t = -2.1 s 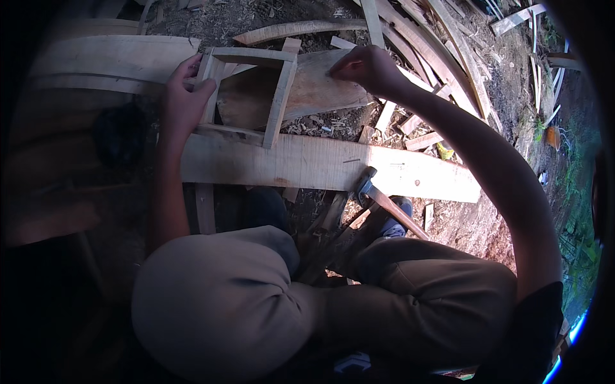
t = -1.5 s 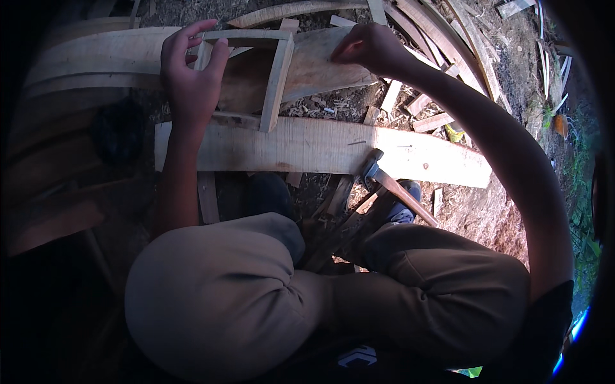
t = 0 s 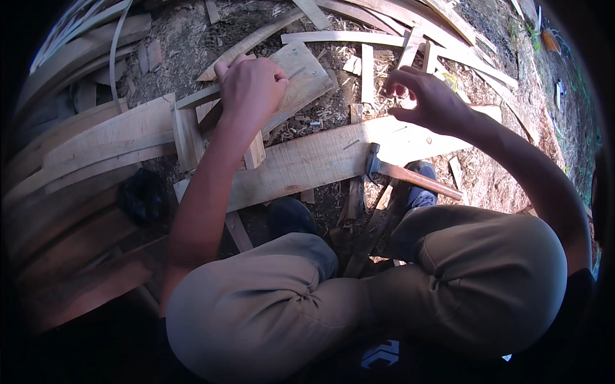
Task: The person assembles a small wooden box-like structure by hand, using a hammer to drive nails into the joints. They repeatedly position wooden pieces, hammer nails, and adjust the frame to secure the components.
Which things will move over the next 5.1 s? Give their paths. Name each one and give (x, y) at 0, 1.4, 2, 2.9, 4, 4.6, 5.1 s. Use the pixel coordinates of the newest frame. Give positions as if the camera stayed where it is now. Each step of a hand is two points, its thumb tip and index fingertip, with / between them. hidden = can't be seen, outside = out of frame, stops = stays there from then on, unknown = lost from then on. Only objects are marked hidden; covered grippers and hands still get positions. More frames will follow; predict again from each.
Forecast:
claw hammer with wooden handle: (402, 174) (337, 76) (333, 74) (350, 70) (343, 77) (334, 83) (334, 71)
right hand: (394, 110)/(392, 92) (377, 106)/(388, 107) (375, 109)/(380, 104) (384, 107)/(388, 108) (374, 110)/(383, 116) (366, 112)/(376, 117) (370, 111)/(376, 110)

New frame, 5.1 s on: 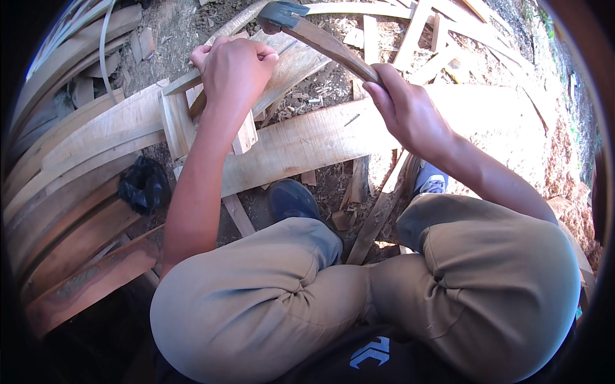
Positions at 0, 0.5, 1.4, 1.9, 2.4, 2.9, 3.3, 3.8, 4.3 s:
claw hammer with wooden handle: (327, 45) (329, 57) (410, 84) (402, 154) (407, 158) stops
small metal nail: hidden hidden hidden hidden (374, 93) (382, 94) (391, 89) hidden hidden
left hand: (268, 56)/(266, 59) (267, 56)/(265, 57) (273, 55)/(270, 62) (278, 53)/(272, 54) (345, 97)/(344, 94) (371, 123)/(369, 82) (346, 137)/(350, 106) (156, 100)/(159, 84) (183, 90)/(167, 61)
right hand: (368, 88)/(376, 87) (369, 93)/(375, 89) (435, 124)/(433, 116) (425, 175)/(430, 160) (412, 129)/(409, 81) (398, 105)/(397, 96) (406, 99)/(405, 89) outside (289, 26)/(297, 27)

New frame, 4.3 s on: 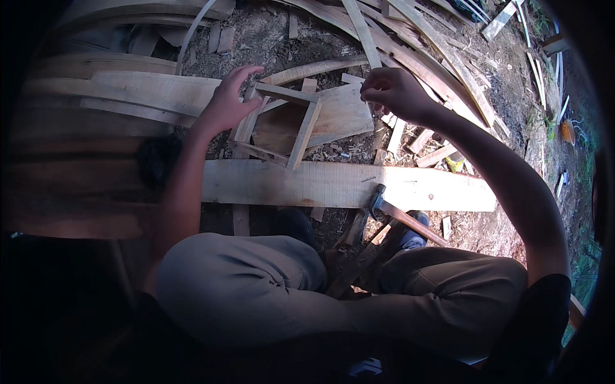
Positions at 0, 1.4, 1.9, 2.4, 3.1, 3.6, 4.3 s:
small wooden box frame: (276, 124) (309, 114) (312, 112) (315, 110) (309, 105) (305, 106) (299, 122)
left hand: (261, 97)/(260, 67) (283, 104)/(277, 100) (287, 101)/(281, 101) (287, 100)/(280, 95) (280, 93)/(271, 77) (275, 92)/(268, 73) (290, 96)/(288, 62)
right hand: (364, 94)/(366, 97) (343, 91)/(351, 84) (344, 82)/(351, 85) (351, 81)/(355, 83) (346, 103)/(353, 68) (346, 92)/(354, 70) (385, 61)/(377, 68)

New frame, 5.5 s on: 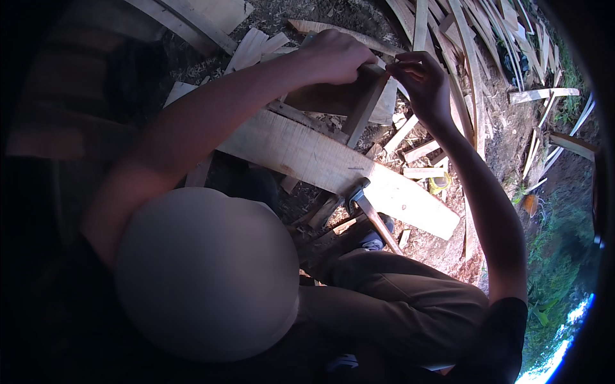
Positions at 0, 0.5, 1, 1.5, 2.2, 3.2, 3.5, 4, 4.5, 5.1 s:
claw hammer with wooden handle: (373, 216) (373, 216) (373, 216) (373, 216) (373, 216) (373, 216) (370, 215) (471, 159) (455, 94) (436, 95)
left hand: (349, 67)/(371, 60) (349, 67)/(371, 58) (348, 67)/(366, 56) (350, 68)/(369, 57) (387, 65)/(392, 54) stops
right hand: (392, 69)/(396, 58) (392, 69)/(398, 65) (394, 69)/(398, 68) (387, 67)/(393, 66) (385, 71)/(404, 53) (379, 231)/(391, 209) (373, 232)/(381, 218) (466, 187)/(457, 175) (449, 138)/(460, 118) (443, 133)/(449, 114)

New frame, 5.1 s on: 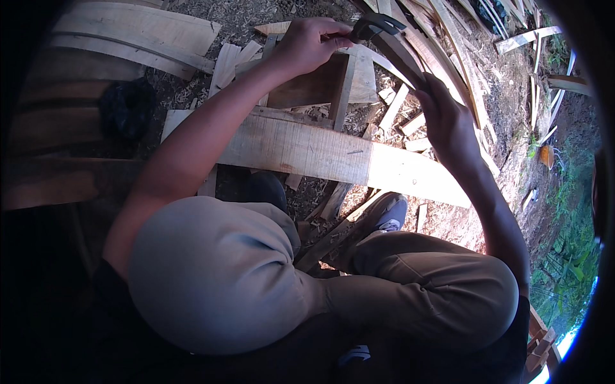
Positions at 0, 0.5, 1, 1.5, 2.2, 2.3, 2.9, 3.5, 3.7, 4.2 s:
claw hammer with wooden handle: (402, 58) (420, 48) (400, 55) (398, 58) (416, 45) (397, 56) (396, 56) (404, 50) (395, 54) (397, 53)

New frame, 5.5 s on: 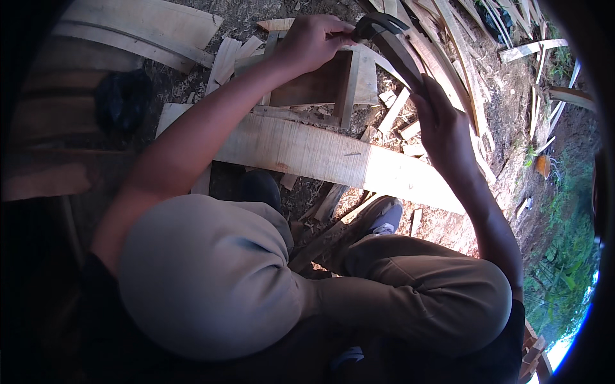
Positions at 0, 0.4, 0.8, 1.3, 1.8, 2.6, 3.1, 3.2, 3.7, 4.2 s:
claw hammer with wooden handle: (400, 58) (421, 45) (433, 52) (401, 57) (399, 59) (435, 50) (401, 60) (443, 43) (393, 62) (404, 54)
right hand: (421, 96)/(426, 72) (430, 90)/(436, 70) (440, 95)/(442, 82) (416, 99)/(419, 80) (413, 99)/(420, 81) (427, 97)/(435, 76) (417, 101)/(425, 77) (433, 93)/(443, 69) (417, 104)/(422, 76) (418, 100)/(425, 74)

